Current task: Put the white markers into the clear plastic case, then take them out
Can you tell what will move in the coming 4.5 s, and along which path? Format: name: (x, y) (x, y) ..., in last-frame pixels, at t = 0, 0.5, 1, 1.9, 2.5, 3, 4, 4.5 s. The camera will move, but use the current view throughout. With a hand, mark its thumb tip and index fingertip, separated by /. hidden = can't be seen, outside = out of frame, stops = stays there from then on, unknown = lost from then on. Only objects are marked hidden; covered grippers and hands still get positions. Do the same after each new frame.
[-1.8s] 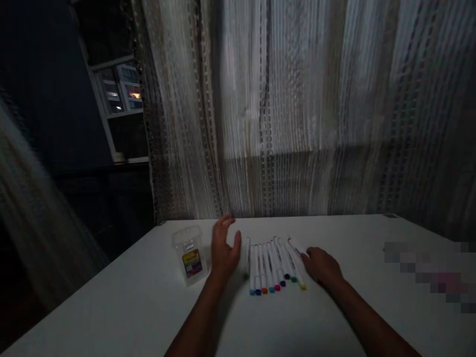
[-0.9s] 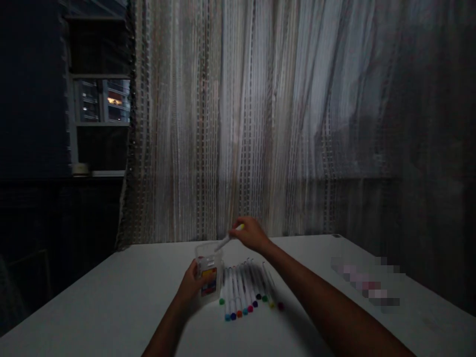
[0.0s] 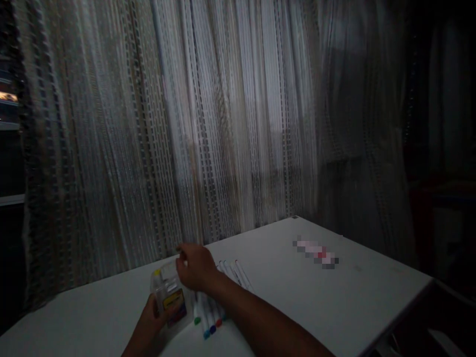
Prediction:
left hand: (175, 298)/(168, 287) (163, 272)/(164, 264) (167, 277)/(157, 266) (174, 280)/(159, 264) (181, 285)/(173, 277) (182, 285)/(172, 273) (184, 291)/(174, 278) (186, 291)/(176, 282)
right hand: (180, 262)/(176, 252) (225, 279)/(224, 272) (229, 279)/(227, 273) (241, 266)/(237, 266) (244, 273)/(242, 269) stops

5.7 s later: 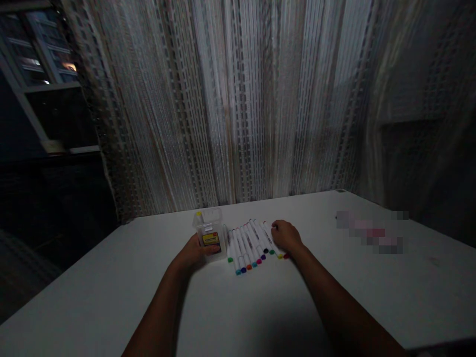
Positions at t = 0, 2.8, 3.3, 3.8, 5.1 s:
white marker with yellow cap: (271, 241) (209, 228) (206, 226) stops
right hand: (275, 228)/(272, 225) (201, 220)/(202, 225) (206, 225)/(204, 230) (207, 218)/(202, 223) (203, 218)/(201, 227)

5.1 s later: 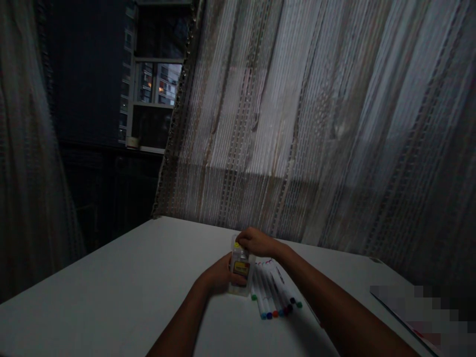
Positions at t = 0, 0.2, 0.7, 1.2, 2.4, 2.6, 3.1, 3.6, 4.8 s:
white marker with teal-green cap: (287, 284) (287, 284) (287, 284) (287, 284) (302, 274) (293, 240) (249, 245) (247, 250) (247, 250)
right hand: (241, 242)/(237, 250) (243, 241)/(235, 245) (270, 238)/(261, 237) (303, 284)/(297, 283) (310, 273)/(308, 274) (303, 238)/(302, 239) (250, 234)/(248, 241) (245, 241)/(244, 249) unknown

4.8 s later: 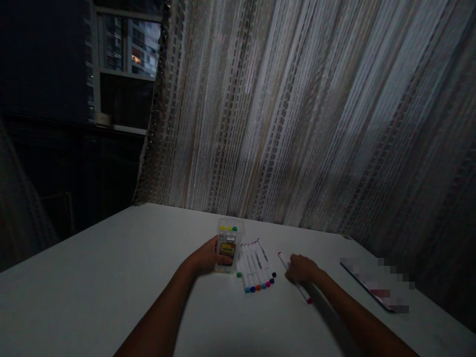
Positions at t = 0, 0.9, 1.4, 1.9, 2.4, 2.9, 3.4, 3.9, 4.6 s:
clear plastic marker case: (228, 246) (228, 246) (228, 245) (227, 245) (227, 244) (227, 246) (226, 248) (225, 250) (230, 256)
white marker with green cap: (239, 262) (239, 262) (239, 262) (240, 254) (260, 204) (236, 231) (229, 230) stops
left hand: (232, 263)/(233, 245) (231, 264)/(232, 244) (231, 264)/(233, 246) (230, 263)/(232, 243) (229, 263)/(230, 243) (230, 263)/(231, 243) (225, 260)/(232, 242) (228, 253)/(229, 238) (232, 254)/(228, 242)

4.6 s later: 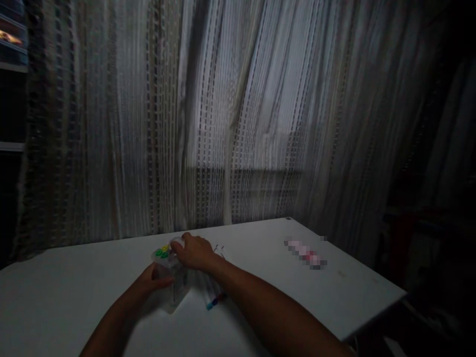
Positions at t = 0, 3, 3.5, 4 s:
left hand: (173, 276)/(170, 263) (170, 292)/(180, 262) (172, 290)/(182, 264) (175, 288)/(184, 265)

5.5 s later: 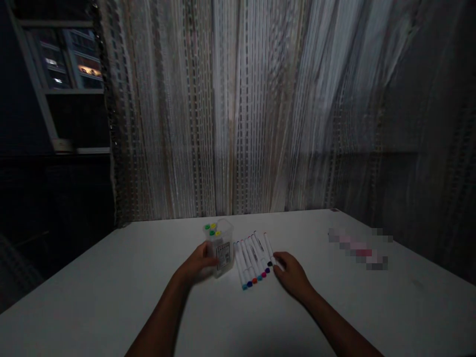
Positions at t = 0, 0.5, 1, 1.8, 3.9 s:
right hand: (278, 265)/(272, 254) (278, 268)/(271, 250) (276, 265)/(268, 260) (280, 262)/(269, 256) (266, 275)/(256, 269)

